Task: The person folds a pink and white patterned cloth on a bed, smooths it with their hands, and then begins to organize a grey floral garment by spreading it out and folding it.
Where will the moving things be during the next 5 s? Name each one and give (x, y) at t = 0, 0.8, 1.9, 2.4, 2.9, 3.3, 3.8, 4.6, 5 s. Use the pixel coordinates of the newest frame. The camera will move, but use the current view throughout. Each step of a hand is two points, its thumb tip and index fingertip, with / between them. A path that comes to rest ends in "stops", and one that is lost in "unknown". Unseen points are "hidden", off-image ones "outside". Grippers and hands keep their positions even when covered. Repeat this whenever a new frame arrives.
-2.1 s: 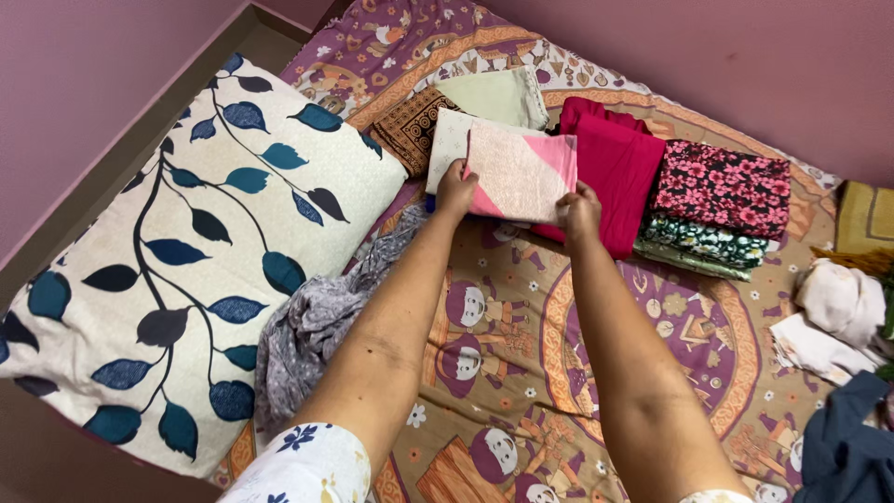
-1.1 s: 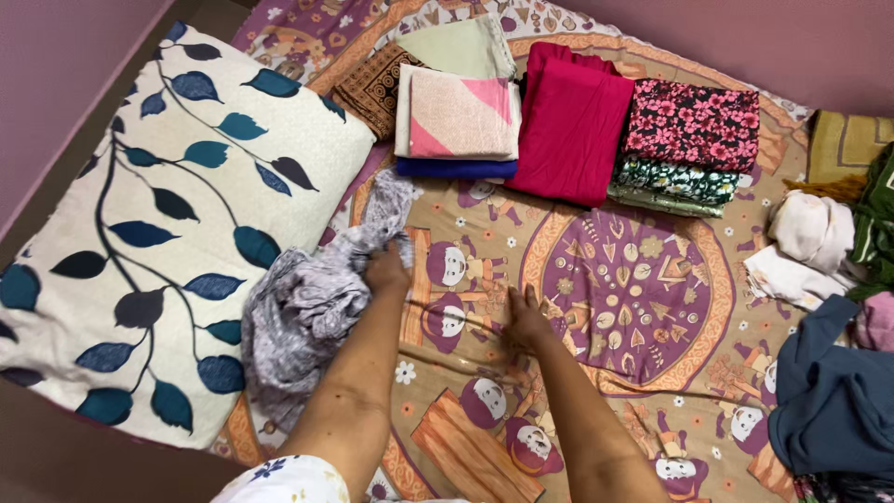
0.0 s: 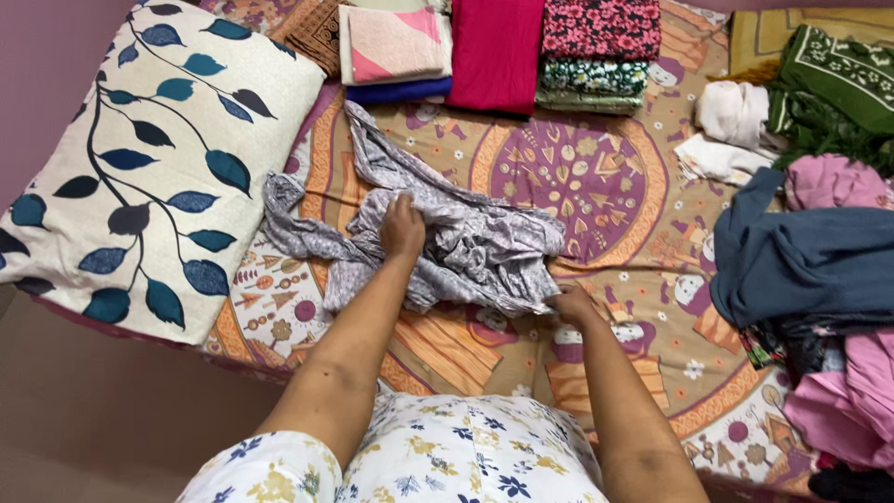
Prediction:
grey floral garment: (440, 245) (546, 261) (525, 292) (514, 279) (539, 246) (584, 128) (532, 198) (520, 205) (517, 201)
left hand: (412, 209)/(409, 198) (464, 202)/(462, 193) (456, 321)/(463, 307) (470, 326)/(494, 303) (441, 133)/(454, 127) (416, 86)/(413, 69) (357, 241)/(357, 219) (496, 321)/(494, 312) (463, 252)/(469, 258)
right hand: (544, 292)/(546, 285) (706, 316)/(713, 317) (552, 357)/(549, 325) (565, 369)/(566, 360) (655, 274)/(658, 269) (862, 118)/(868, 112) (615, 307)/(620, 291) (532, 323)/(535, 309) (551, 346)/(544, 327)

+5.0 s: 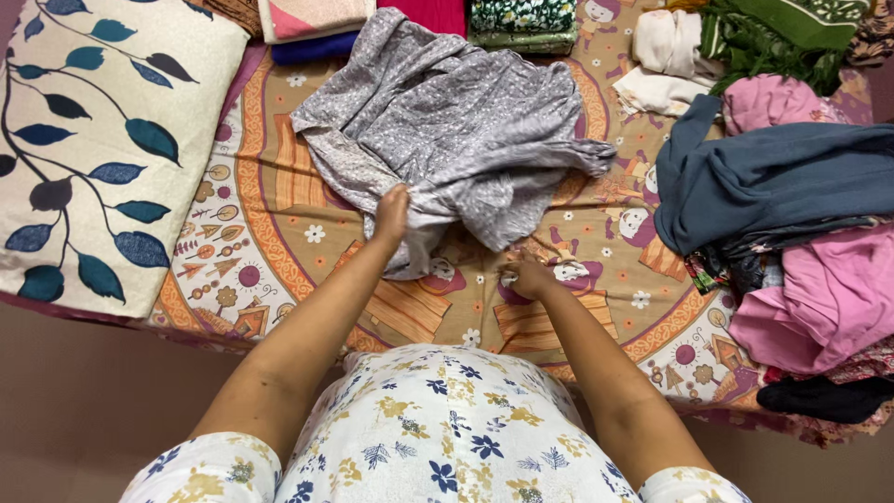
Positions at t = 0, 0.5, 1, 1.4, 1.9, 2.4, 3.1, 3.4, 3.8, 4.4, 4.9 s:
grey floral garment: (447, 133) (426, 137) (398, 124) (399, 130) (390, 131) (374, 135) (361, 126) (360, 130) (359, 134) (339, 136) (350, 154)
left hand: (406, 196)/(413, 202) (395, 236)/(395, 226) (363, 203)/(354, 188) (376, 221)/(372, 219) (283, 166)/(293, 171) (226, 206)/(225, 210) (353, 171)/(349, 154) (376, 187)/(363, 165) (350, 182)/(351, 169) (371, 205)/(377, 194) (393, 187)/(383, 189)
right hand: (506, 282)/(499, 265) (454, 246)/(456, 224) (398, 228)/(383, 220) (400, 254)/(386, 232) (418, 217)/(400, 193) (424, 181)/(407, 163) (366, 178)/(370, 149) (412, 162)/(409, 134) (412, 185)/(409, 171) (371, 180)/(370, 172) (402, 176)/(401, 165)

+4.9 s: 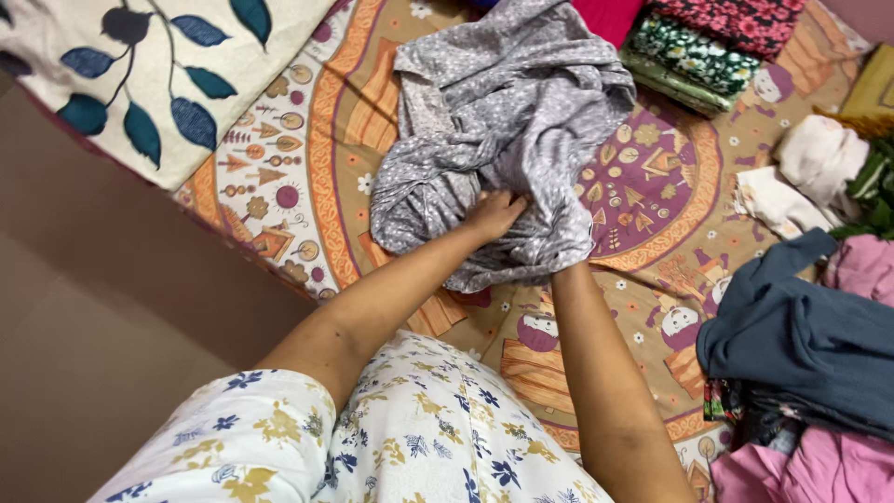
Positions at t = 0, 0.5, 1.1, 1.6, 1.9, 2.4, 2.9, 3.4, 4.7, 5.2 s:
grey floral garment: (503, 147) (506, 144) (504, 144) (509, 137) (503, 139) (503, 152) (510, 179) (512, 174) (519, 202) (539, 186)
left hand: (527, 201)/(510, 193) (531, 176)/(524, 170) (570, 206)/(555, 186) (557, 186)/(557, 182) (568, 220)/(565, 211) (530, 190)/(526, 188) (618, 283)/(625, 273) (558, 213)/(542, 213) (590, 246)/(569, 223) (530, 58)/(540, 61)
right hand: (546, 199)/(547, 185) (538, 212)/(538, 195) (538, 207)/(537, 191) (539, 203)/(537, 187) (539, 203)/(536, 188) (539, 199)/(536, 184) (554, 207)/(551, 193) (575, 199)/(572, 186) (579, 220)/(575, 211) (578, 197)/(572, 189)

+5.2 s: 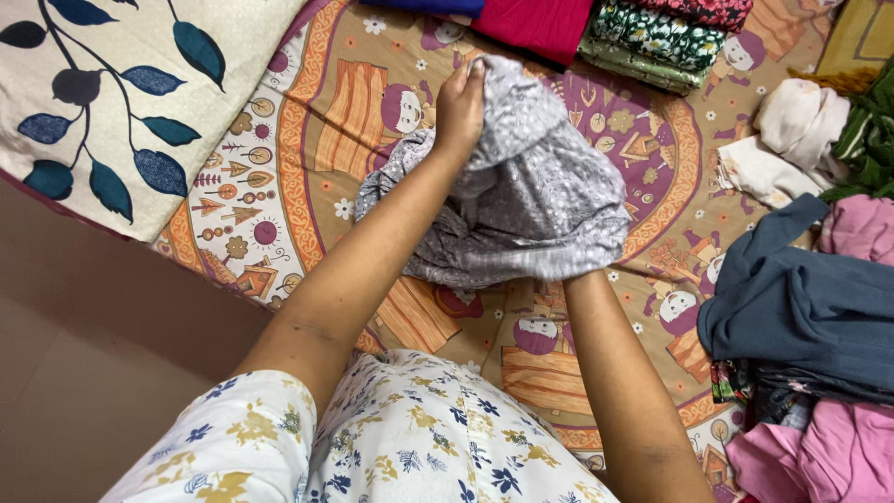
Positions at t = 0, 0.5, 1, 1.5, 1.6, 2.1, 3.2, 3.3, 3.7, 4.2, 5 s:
grey floral garment: (510, 189) (483, 197) (504, 186) (489, 188) (485, 192) (476, 216) (558, 167) (614, 138) (568, 174) (578, 171) (584, 173)
left hand: (481, 65)/(493, 66) (588, 248)/(593, 217) (546, 125)/(521, 129) (601, 179)/(603, 174) (600, 213)/(609, 206) (541, 302)/(551, 303) (491, 158)/(483, 162) (509, 122)/(504, 133) (452, 163)/(444, 154) (545, 202)/(558, 196) (561, 124)/(553, 116)
right hand: (552, 195)/(547, 187) (540, 200)/(534, 194) (545, 158)/(538, 152) (563, 166)/(556, 161) (565, 177)/(557, 172) (543, 214)/(539, 215) (701, 164)/(676, 141) (757, 166)/(735, 132) (672, 229)/(677, 233) (611, 202)/(613, 199) (641, 167)/(671, 155)

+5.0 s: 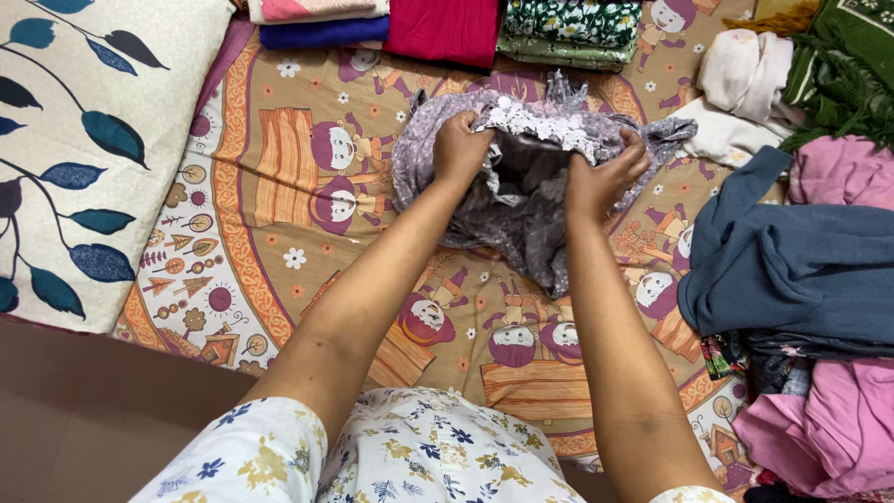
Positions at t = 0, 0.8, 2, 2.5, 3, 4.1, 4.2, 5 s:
grey floral garment: (524, 175) (521, 170) (529, 174) (516, 166) (516, 176) (505, 182) stops
left hand: (488, 129)/(479, 122) (497, 202)/(498, 172) (547, 226)/(533, 172) (585, 236)/(581, 233) (556, 259)/(561, 240) (551, 205)/(534, 175) (516, 181)/(498, 148) (519, 206)/(519, 204)
right hand: (579, 156)/(604, 139) (515, 188)/(544, 142) (645, 177)/(625, 185) (525, 233)/(524, 233) (560, 203)/(552, 201) (555, 196)/(546, 186) (554, 199)/(544, 189) (518, 284)/(530, 273)

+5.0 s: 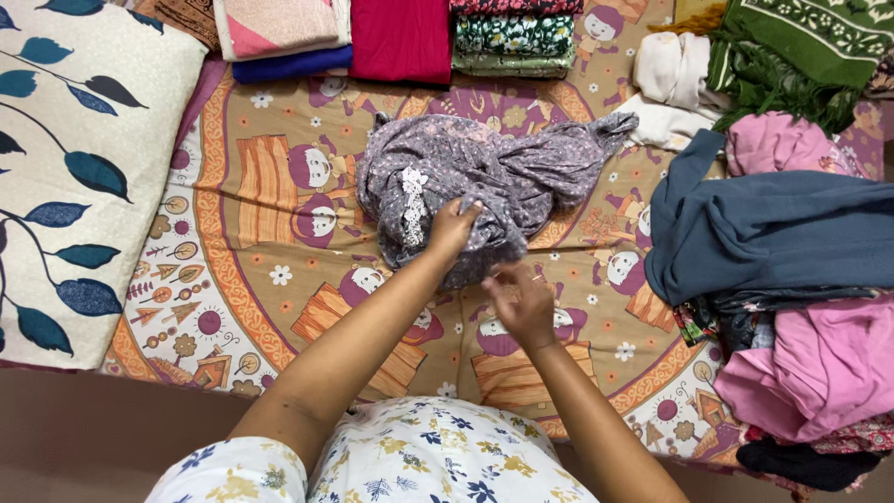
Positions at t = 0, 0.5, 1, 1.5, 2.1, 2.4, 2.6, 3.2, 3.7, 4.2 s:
grey floral garment: (468, 186) (474, 191) (471, 199) (473, 201) (480, 206) (482, 201) (485, 199) (469, 201) (478, 205) (482, 202)
left hand: (485, 209)/(485, 207) (480, 212)/(466, 202) (470, 215)/(482, 214) (451, 198)/(467, 198) (505, 247)/(491, 221) (497, 223)/(488, 214) (483, 246)/(466, 222) (532, 277)/(523, 256) (434, 227)/(428, 206) (463, 249)/(448, 231)
right hand: (489, 276)/(499, 264) (524, 218)/(514, 214) (521, 225)/(529, 230) (493, 255)/(494, 235) (541, 215)/(530, 212) (542, 224)/(541, 218) (561, 219)/(556, 215) (529, 257)/(524, 245) (554, 283)/(571, 251) (549, 246)/(554, 235)

